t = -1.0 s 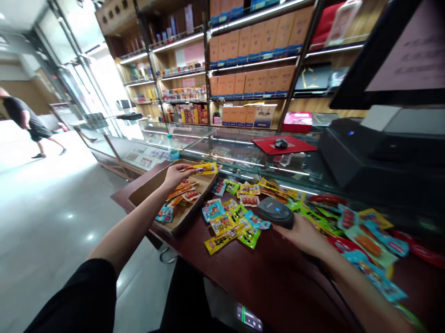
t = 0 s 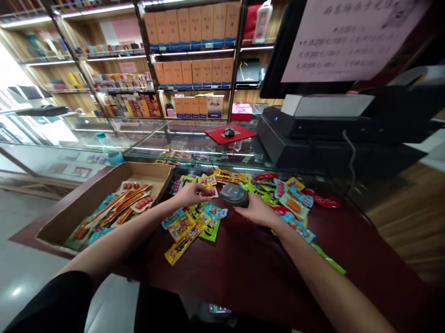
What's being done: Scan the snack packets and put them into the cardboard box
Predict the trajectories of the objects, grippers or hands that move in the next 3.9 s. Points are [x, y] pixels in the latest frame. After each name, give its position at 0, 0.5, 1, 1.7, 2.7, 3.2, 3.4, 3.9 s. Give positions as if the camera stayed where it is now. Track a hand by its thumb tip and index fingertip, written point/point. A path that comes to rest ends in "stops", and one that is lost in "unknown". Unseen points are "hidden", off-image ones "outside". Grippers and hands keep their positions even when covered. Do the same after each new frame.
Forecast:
gray handheld barcode scanner: [234, 195] [233, 197] [232, 197] [232, 199] [227, 202] [236, 194] stops
light blue snack packet: [215, 211] [215, 207] [199, 187] [201, 188] [121, 202] stops
small yellow snack packet: hidden hidden hidden hidden hidden [187, 203] [193, 199] [208, 189]
left hand: [211, 199]/[209, 195] [214, 207]/[209, 200] [200, 187]/[191, 183] [200, 189]/[191, 185] [140, 178]/[133, 181] [208, 185]/[204, 185] [210, 193]/[209, 189] [204, 199]/[210, 196]
right hand: [235, 207]/[233, 202] [234, 207]/[231, 201] [232, 210]/[227, 201] [232, 211]/[227, 203] [225, 215]/[221, 205] [236, 206]/[234, 200] [237, 205]/[238, 205] [235, 206]/[235, 204]

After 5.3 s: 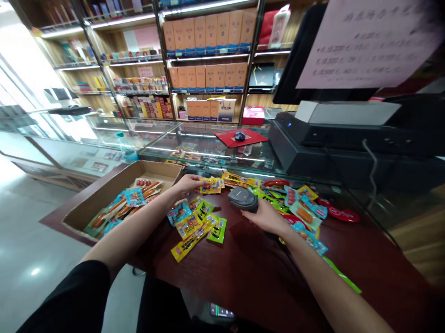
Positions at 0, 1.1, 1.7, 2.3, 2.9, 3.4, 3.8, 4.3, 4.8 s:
gray handheld barcode scanner: [243, 199] [244, 198] [247, 197] [229, 212] [227, 214] [227, 216] [228, 213] [234, 207] [234, 207]
small yellow snack packet: [209, 186] [128, 193] [128, 193] [128, 193] [128, 193] hidden hidden hidden hidden
small yellow snack packet: hidden [211, 189] [214, 187] [199, 206] [201, 209] [189, 195] [137, 194] stops
left hand: [210, 184]/[204, 184] [207, 184]/[205, 182] [214, 188]/[210, 181] [199, 210]/[197, 206] [200, 212]/[198, 207] [185, 197]/[184, 193] [144, 182]/[142, 178] [205, 204]/[201, 199] [201, 220]/[196, 212]
right hand: [242, 211]/[238, 202] [244, 210]/[242, 204] [246, 209]/[244, 203] [231, 225]/[225, 214] [228, 227]/[223, 217] [228, 228]/[224, 222] [229, 227]/[225, 217] [235, 219]/[230, 211] [234, 219]/[231, 209]

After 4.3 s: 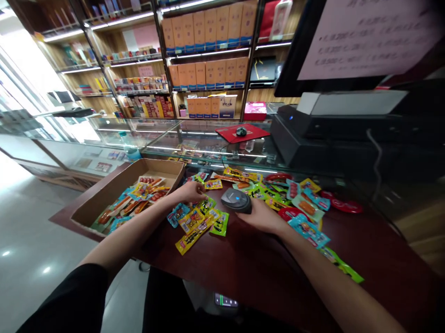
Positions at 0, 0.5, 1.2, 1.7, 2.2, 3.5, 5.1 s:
lime green snack packet: [207, 205] [208, 204] [209, 190] [209, 191] [151, 174] hidden hidden
small yellow snack packet: hidden hidden [207, 199] [207, 199] [207, 199] [206, 196] [151, 176]
left hand: [208, 199]/[204, 194] [204, 215]/[199, 207] [207, 194]/[204, 189] [208, 194]/[204, 190] [147, 176]/[146, 173] [203, 201]/[200, 192] [153, 175]/[150, 171]

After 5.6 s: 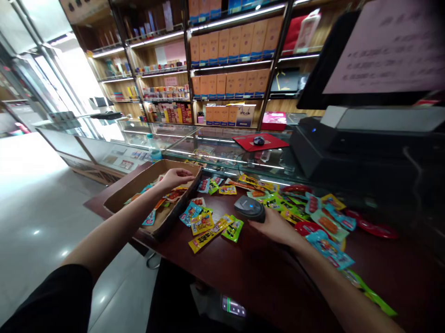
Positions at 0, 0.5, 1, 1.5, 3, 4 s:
gray handheld barcode scanner: [250, 209] [257, 203] [258, 204] [252, 208] [245, 214] [246, 214]
small yellow snack packet: [227, 190] [229, 190] [229, 191] [220, 197] hidden [160, 202]
left hand: [196, 179]/[192, 176] [227, 190]/[226, 187] [225, 196]/[224, 188] [219, 198]/[217, 190] [192, 191]/[188, 187] [224, 231]/[217, 223]
right hand: [249, 221]/[245, 211] [258, 216]/[251, 206] [257, 217]/[252, 205] [251, 221]/[247, 210] [245, 226]/[241, 217] [248, 228]/[245, 218]

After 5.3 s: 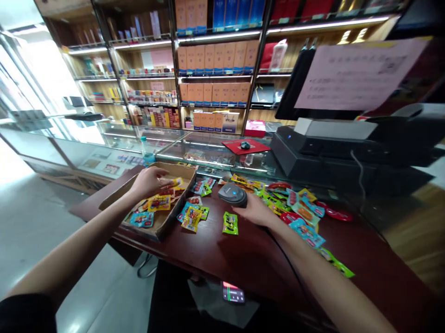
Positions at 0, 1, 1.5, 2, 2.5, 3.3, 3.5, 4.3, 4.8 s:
gray handheld barcode scanner: [233, 195] [247, 201] [243, 205] [242, 205] [238, 207] [242, 204] stops
lime green snack packet: [230, 223] [224, 207] [218, 196] [214, 195] [156, 197] stops
light blue sausage snack packet: [197, 186] [197, 186] [197, 186] [197, 186] [197, 186] [211, 194] [214, 197] [214, 202] [217, 194]
left hand: [174, 182]/[170, 176] [229, 209]/[222, 209] [221, 195]/[212, 193] [216, 192]/[209, 191] [160, 177]/[155, 180] [214, 195]/[208, 192] [217, 197]/[216, 190] [217, 212]/[215, 197] [224, 198]/[221, 194]
right hand: [234, 208]/[230, 197] [250, 211]/[245, 204] [246, 215]/[239, 208] [246, 216]/[240, 208] [239, 218]/[234, 212] [246, 215]/[242, 209] [246, 215]/[242, 209] [245, 217]/[242, 211] [244, 215]/[240, 207]

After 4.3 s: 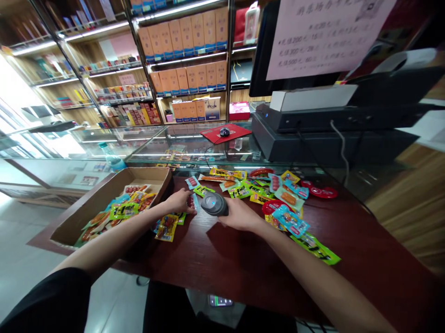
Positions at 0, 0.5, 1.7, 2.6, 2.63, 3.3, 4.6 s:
gray handheld barcode scanner: [214, 204] [214, 203] [212, 216] [158, 201] [162, 200] [238, 212] [193, 209]
lime green snack packet: [202, 191] [202, 191] [202, 191] [202, 191] [202, 191] [205, 197] [174, 190]
left hand: [195, 214]/[194, 197] [196, 199]/[195, 194] [193, 197]/[189, 188] [119, 191]/[119, 188] [125, 191]/[125, 187] [208, 197]/[200, 191] [169, 188]/[165, 185]
right hand: [221, 217]/[217, 211] [218, 216]/[215, 207] [212, 232]/[210, 216] [158, 217]/[159, 206] [162, 216]/[163, 206] [235, 225]/[235, 215] [190, 223]/[190, 213]

